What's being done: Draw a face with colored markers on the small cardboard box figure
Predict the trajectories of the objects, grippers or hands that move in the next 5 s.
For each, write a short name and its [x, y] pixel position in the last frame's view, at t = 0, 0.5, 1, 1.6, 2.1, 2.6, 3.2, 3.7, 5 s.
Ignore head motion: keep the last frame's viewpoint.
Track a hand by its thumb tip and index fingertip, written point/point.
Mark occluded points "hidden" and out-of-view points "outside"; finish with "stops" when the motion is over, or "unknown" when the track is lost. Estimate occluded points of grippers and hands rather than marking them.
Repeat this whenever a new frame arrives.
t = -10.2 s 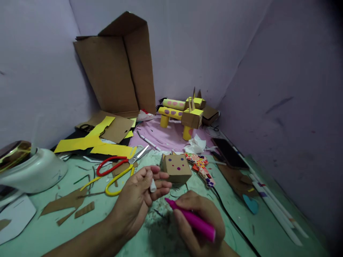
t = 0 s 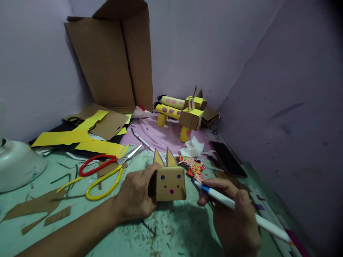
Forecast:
white marker with blue tip: [241, 210] [227, 211] [226, 214] [223, 216] [226, 215] [229, 207] [225, 210] [220, 211] [223, 213]
right hand: [237, 188]/[203, 184] [196, 187]/[194, 187] [192, 191]/[192, 195] [192, 192]/[190, 198] [196, 191]/[195, 192] [200, 185]/[201, 183] [194, 191]/[193, 193] [191, 193]/[191, 195] [193, 191]/[193, 194]

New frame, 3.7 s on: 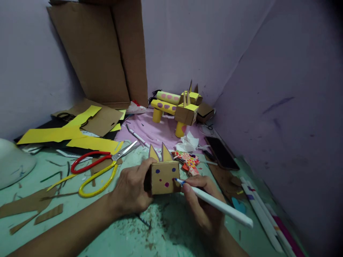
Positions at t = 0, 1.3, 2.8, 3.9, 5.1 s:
white marker with blue tip: [213, 202] [216, 204] [214, 203] [207, 207] [198, 206]
right hand: [185, 186]/[186, 188] [188, 184]/[187, 187] [185, 185]/[184, 188] [177, 187]/[176, 187] [172, 188]/[170, 190]

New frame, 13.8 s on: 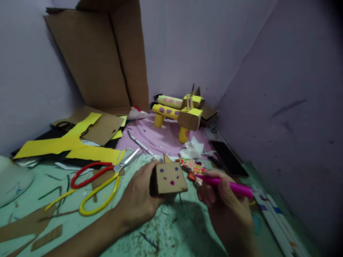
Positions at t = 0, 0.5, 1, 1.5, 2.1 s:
small cardboard box figure with ears: [170, 178] [173, 189] [175, 191] stops
pink marker: [226, 186] [202, 211] [198, 214] stops
left hand: [169, 192]/[163, 163] [160, 202]/[166, 175] [157, 205]/[169, 177] stops
right hand: [222, 179]/[207, 174] [185, 203]/[185, 201] [185, 204]/[184, 204] [183, 205]/[181, 206] [182, 204]/[181, 207]

